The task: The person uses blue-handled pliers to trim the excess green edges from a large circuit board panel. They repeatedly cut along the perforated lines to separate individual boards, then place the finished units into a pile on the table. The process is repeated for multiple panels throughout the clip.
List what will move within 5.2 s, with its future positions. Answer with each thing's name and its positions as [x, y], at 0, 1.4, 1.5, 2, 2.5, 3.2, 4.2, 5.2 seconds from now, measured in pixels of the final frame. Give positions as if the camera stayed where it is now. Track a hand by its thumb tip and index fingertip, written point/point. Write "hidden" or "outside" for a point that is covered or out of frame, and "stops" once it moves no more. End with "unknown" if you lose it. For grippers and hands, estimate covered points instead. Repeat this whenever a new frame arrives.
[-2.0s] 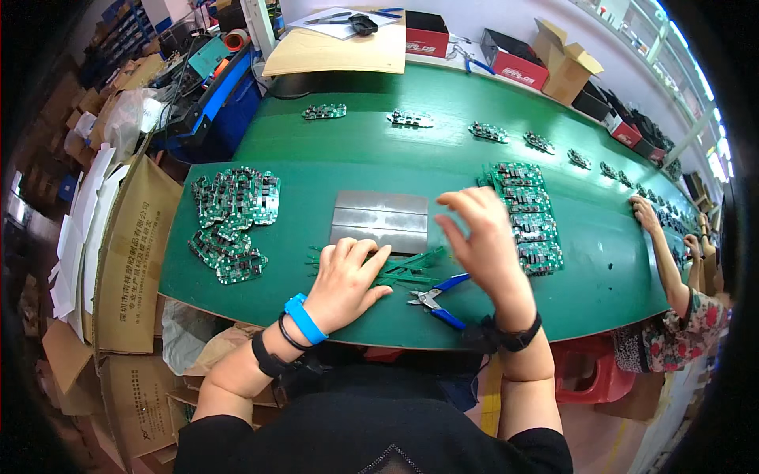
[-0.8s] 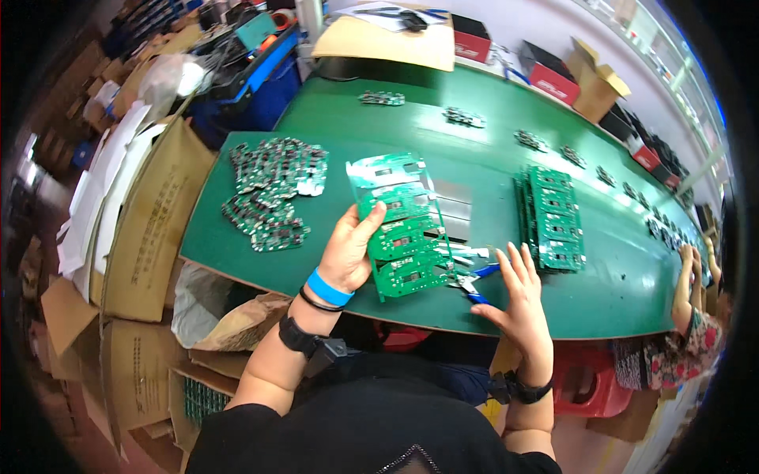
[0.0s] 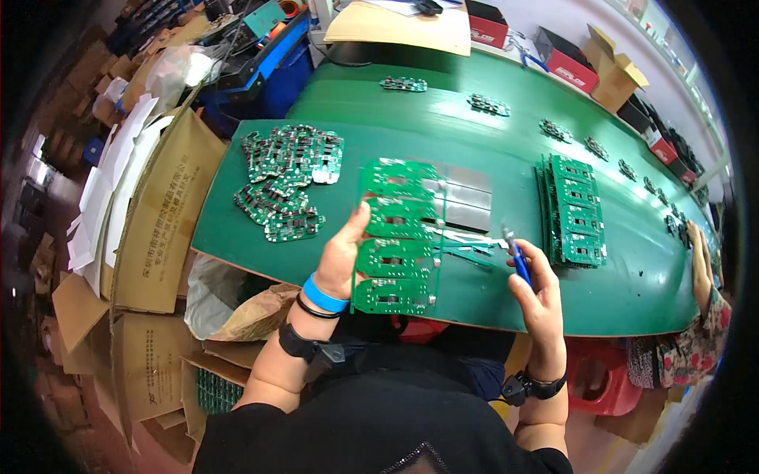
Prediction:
blue-handled pliers: [517, 255] [471, 239] [472, 239] [471, 238] [471, 239] [489, 243] [452, 259] [448, 252]
green circuit board panel: [398, 237] [414, 260] [416, 259] [416, 260] [418, 260] [392, 256] [404, 245] [406, 243]
left hand: [363, 201]/[402, 193] [398, 242]/[417, 225] [397, 242]/[416, 225] [397, 242]/[417, 223] [400, 241]/[421, 222] [350, 217]/[397, 212] [363, 213]/[394, 198] [373, 218]/[394, 204]
right hand: [507, 281]/[514, 246] [486, 263]/[489, 212] [482, 264]/[489, 215] [484, 262]/[490, 211] [480, 262]/[489, 213] [490, 263]/[502, 224] [460, 282]/[469, 235] [459, 279]/[464, 230]

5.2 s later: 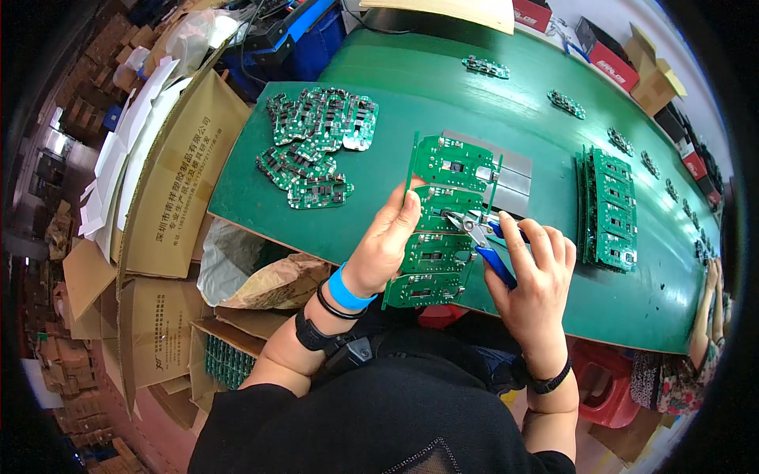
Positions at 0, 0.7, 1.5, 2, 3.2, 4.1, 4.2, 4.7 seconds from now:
blue-handled pliers: [485, 238] [513, 233] [509, 245] [466, 255] [481, 245] [519, 222] [503, 249] [454, 265]
green circuit board panel: [441, 223] [418, 226] [426, 209] [431, 205] [420, 201] [420, 202] [418, 188] [417, 179]
left hand: [409, 193]/[432, 180] [370, 181]/[426, 175] [373, 167]/[415, 154] [390, 164]/[419, 150] [370, 160]/[409, 150] [364, 158]/[421, 154] [364, 143]/[407, 134] [370, 134]/[410, 126]
right hand: [492, 267]/[505, 217] [515, 256]/[534, 220] [511, 270]/[529, 222] [479, 284]/[490, 230] [485, 276]/[499, 228] [510, 250]/[534, 207] [508, 271]/[523, 224] [472, 293]/[478, 239]

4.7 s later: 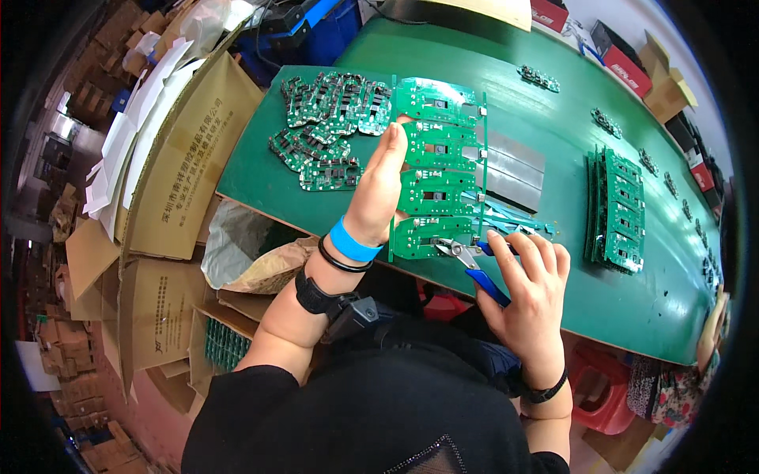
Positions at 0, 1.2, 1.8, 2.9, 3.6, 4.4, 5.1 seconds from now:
blue-handled pliers: [472, 260] [474, 257] [521, 230] [543, 264] stops
green circuit board panel: [438, 169] [433, 165] [420, 195] [468, 253] [515, 118] [504, 126] [468, 98]
left hand: [393, 121]/[433, 115] [390, 117]/[428, 111] [364, 141]/[422, 137] [429, 185]/[484, 192] [508, 110]/[525, 93] [525, 114]/[518, 100] [488, 60]/[481, 73]
right hand: [485, 288]/[496, 235] [486, 286]/[495, 235] [519, 255]/[540, 218] [515, 257]/[521, 232] [488, 232]/[496, 227] [516, 223]/[509, 202] [554, 210]/[553, 207]

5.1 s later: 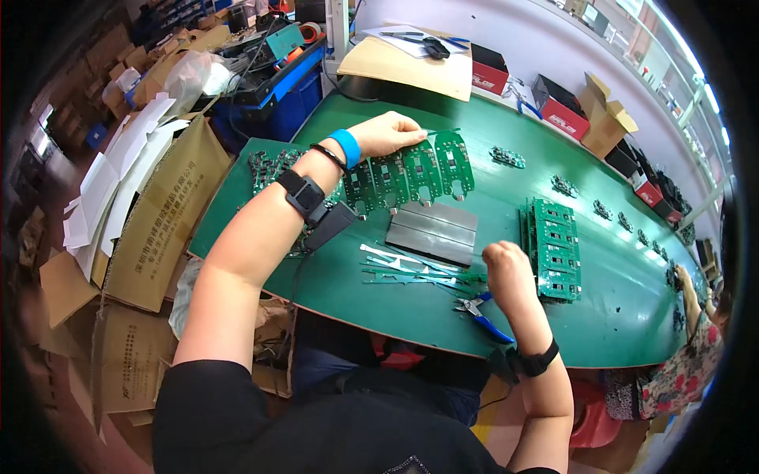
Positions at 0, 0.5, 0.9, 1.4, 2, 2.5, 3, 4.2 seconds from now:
green circuit board panel: [409, 173] [430, 201] [432, 201] [432, 200] hidden hidden hidden hidden
small green circuit board: hidden hidden hidden hidden [424, 200] [408, 117] [398, 145] [385, 155]
small green circuit board: hidden hidden hidden hidden [444, 168] [453, 72] [429, 118] [425, 116]
small green circuit board: hidden hidden hidden hidden [472, 180] [540, 104] hidden [471, 148]
small green circuit board: hidden hidden hidden hidden [502, 201] [542, 109] hidden [522, 167]
left hand: [427, 137]/[421, 149] [454, 150]/[452, 172] [436, 201]/[439, 190] [435, 176]/[428, 168] [443, 133]/[458, 158] [421, 70]/[425, 80] [398, 110]/[401, 118] [399, 121]/[401, 129]
right hand: [490, 262]/[489, 260] [475, 202]/[478, 193] [460, 198]/[464, 191] [456, 181]/[463, 182] [475, 157]/[478, 145] [519, 72]/[508, 57] [443, 150]/[440, 143] [474, 166]/[471, 146]

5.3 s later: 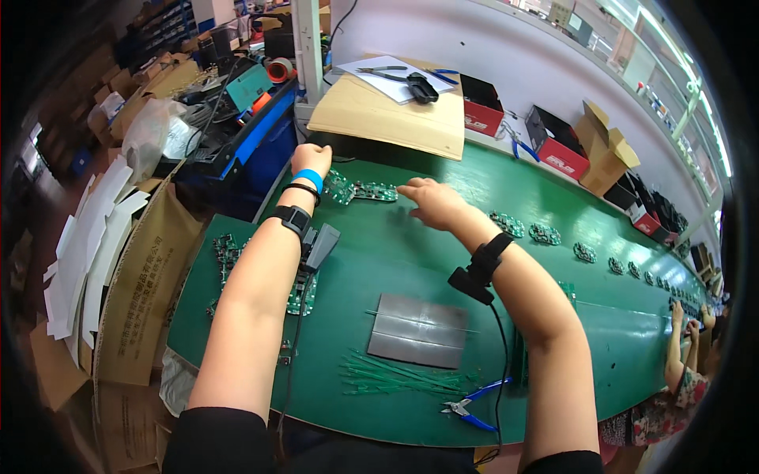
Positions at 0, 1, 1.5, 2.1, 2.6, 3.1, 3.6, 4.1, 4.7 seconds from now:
blue-handled pliers: [470, 408] [470, 408] [470, 408] [470, 408] [470, 408] [470, 408] [468, 401] [497, 399] [484, 394]
green circuit board panel: [565, 292] [565, 292] [565, 292] [565, 292] [549, 320] [431, 376] [343, 366] [349, 367] [354, 372]
small green circuit board: [375, 191] [375, 191] [390, 194] [428, 261] stops
small green circuit board: hidden [452, 205] [490, 235] stops
left hand: [329, 147]/[324, 158] [342, 160]/[334, 158] [337, 353]/[343, 343] unknown
right hand: [414, 216]/[400, 191] [462, 215]/[461, 201] [409, 199]/[415, 182] [544, 358]/[577, 307] [540, 346]/[585, 298] [421, 428]/[480, 369] [464, 421]/[494, 380] [478, 409]/[494, 382] [472, 407]/[489, 375]

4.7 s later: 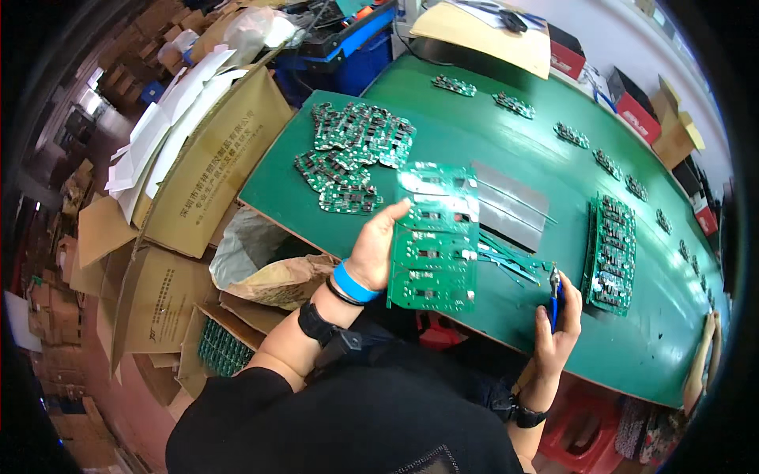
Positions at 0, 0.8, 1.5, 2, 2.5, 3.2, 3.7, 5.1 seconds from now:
blue-handled pliers: [555, 296] [499, 252] [491, 249] [492, 250] [491, 251] [499, 246] [494, 263] [481, 260]
green circuit board panel: [435, 237] [439, 269] [433, 268] [434, 266] [434, 265] [431, 263] [421, 259] [438, 243]
left hand: [407, 200]/[450, 206] [423, 234]/[447, 223] [418, 242]/[440, 223] [422, 247]/[443, 227] [422, 247]/[443, 228] [416, 237]/[437, 219] [390, 215]/[440, 215] [422, 212]/[444, 199]
right hand: [540, 310]/[562, 275] [501, 277]/[517, 228] [496, 275]/[511, 226] [503, 275]/[511, 227] [499, 275]/[512, 227] [503, 269]/[516, 226] [495, 284]/[509, 247] [486, 291]/[501, 242]

